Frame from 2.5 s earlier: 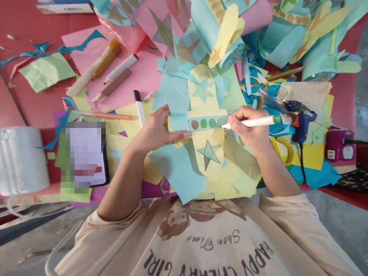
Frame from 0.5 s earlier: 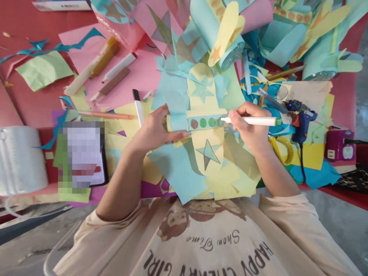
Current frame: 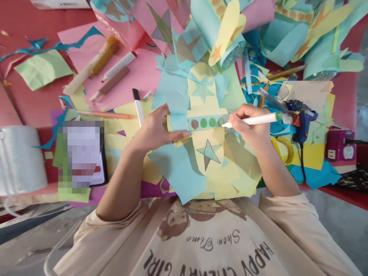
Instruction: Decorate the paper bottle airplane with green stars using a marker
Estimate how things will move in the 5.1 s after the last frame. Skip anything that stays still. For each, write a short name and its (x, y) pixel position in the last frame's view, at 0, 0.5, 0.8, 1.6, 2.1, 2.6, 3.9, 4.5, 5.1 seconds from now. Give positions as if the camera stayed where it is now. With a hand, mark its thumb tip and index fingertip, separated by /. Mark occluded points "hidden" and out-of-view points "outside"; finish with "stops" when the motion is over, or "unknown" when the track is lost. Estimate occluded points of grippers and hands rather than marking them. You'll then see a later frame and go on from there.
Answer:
white marker with green end: (252, 120) (253, 121) (253, 120) (253, 121) (254, 119) (255, 120) (253, 120) (273, 112) (222, 119)
paper-covered bottle airplane with yellow wings: (212, 122) (212, 122) (211, 122) (211, 122) (211, 122) (211, 122) (212, 122) (222, 122) (223, 124)
left hand: (192, 133)/(180, 116) (192, 133)/(182, 114) (192, 133)/(182, 114) (192, 134)/(182, 115) (191, 133)/(182, 115) (192, 134)/(182, 114) (191, 133)/(182, 115) (202, 136)/(186, 122) (206, 140)/(187, 123)
right hand: (229, 115)/(237, 128) (232, 112)/(238, 126) (230, 114)/(238, 127) (230, 115)/(239, 128) (234, 110)/(240, 125) (231, 114)/(240, 128) (232, 110)/(239, 124) (257, 98)/(251, 106) (193, 115)/(209, 127)

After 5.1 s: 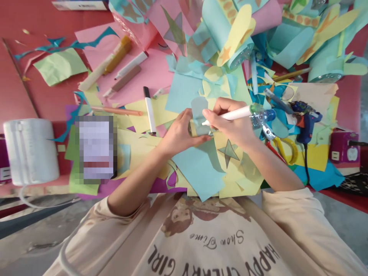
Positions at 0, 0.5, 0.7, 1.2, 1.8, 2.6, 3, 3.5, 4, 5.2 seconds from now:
white marker with green end: (231, 116) (229, 120) (225, 123) (224, 123) (232, 118) (256, 109) (237, 135) (232, 141) (227, 146) (236, 142)
left hand: (213, 137)/(195, 121) (207, 137)/(199, 122) (206, 137)/(200, 122) (207, 138)/(200, 122) (207, 137)/(203, 118) (205, 138)/(200, 121) (204, 138)/(198, 120) (203, 140)/(196, 124) (202, 140)/(198, 121) (206, 138)/(206, 115)
right hand: (203, 111)/(218, 124) (202, 118)/(215, 129) (198, 125)/(212, 130) (199, 123)/(216, 131) (209, 115)/(223, 127) (251, 88)/(232, 114) (219, 132)/(220, 131) (214, 136)/(217, 137) (211, 139)/(212, 142) (215, 138)/(216, 136)

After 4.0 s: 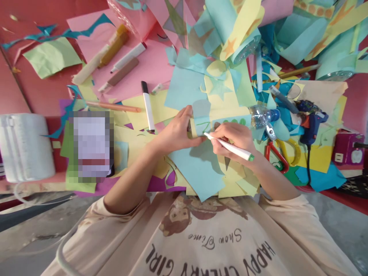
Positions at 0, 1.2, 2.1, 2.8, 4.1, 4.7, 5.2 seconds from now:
white marker with green end: (229, 146) (238, 142) (232, 140) (233, 138) (235, 142) (244, 139) (226, 139)
left hand: (202, 139)/(198, 119) (207, 137)/(207, 113) (206, 138)/(207, 112) (206, 136)/(207, 111) (206, 135)/(205, 110) (207, 133)/(197, 119) (207, 135)/(199, 120)
right hand: (212, 139)/(212, 142) (216, 138)/(217, 136) (211, 135)/(213, 138) (213, 134)/(213, 135) (218, 135)/(223, 143) (226, 130)/(223, 130) (208, 134)/(206, 132)

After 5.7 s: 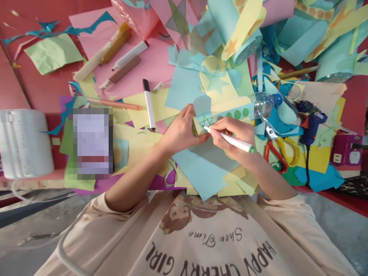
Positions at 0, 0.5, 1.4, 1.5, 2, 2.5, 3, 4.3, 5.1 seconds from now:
white marker with green end: (231, 140) (237, 142) (234, 142) (233, 142) (234, 142) (235, 143) (244, 139) (246, 138) (236, 138)
paper-covered bottle airplane with yellow wings: (231, 113) (231, 112) (232, 119) (232, 119) (232, 119) stops
left hand: (207, 135)/(198, 121) (208, 135)/(194, 121) (209, 139)/(198, 127) (208, 138)/(199, 127) (209, 139)/(198, 126) (208, 138)/(198, 126) (208, 138)/(205, 119) (207, 139)/(203, 121) (207, 139)/(200, 125)
right hand: (212, 134)/(212, 136) (219, 132)/(224, 142) (215, 136)/(221, 143) (215, 136)/(219, 143) (215, 135)/(220, 142) (216, 136)/(221, 143) (224, 132)/(227, 139) (227, 130)/(230, 137) (217, 133)/(221, 139)

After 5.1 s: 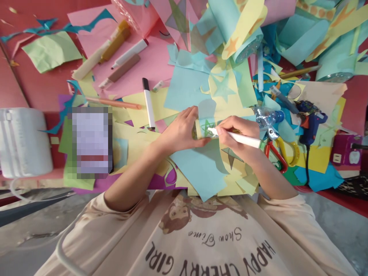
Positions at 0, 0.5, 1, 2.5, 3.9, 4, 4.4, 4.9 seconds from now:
white marker with green end: (236, 137) (237, 139) (237, 137) (241, 134) (244, 134) (244, 135) (245, 135) (237, 139)
right hand: (217, 132)/(221, 139) (217, 133)/(223, 141) (217, 133)/(223, 139) (221, 127)/(225, 135) (225, 124)/(231, 136) (224, 126)/(231, 136) (226, 125)/(233, 136) (218, 133)/(224, 140)

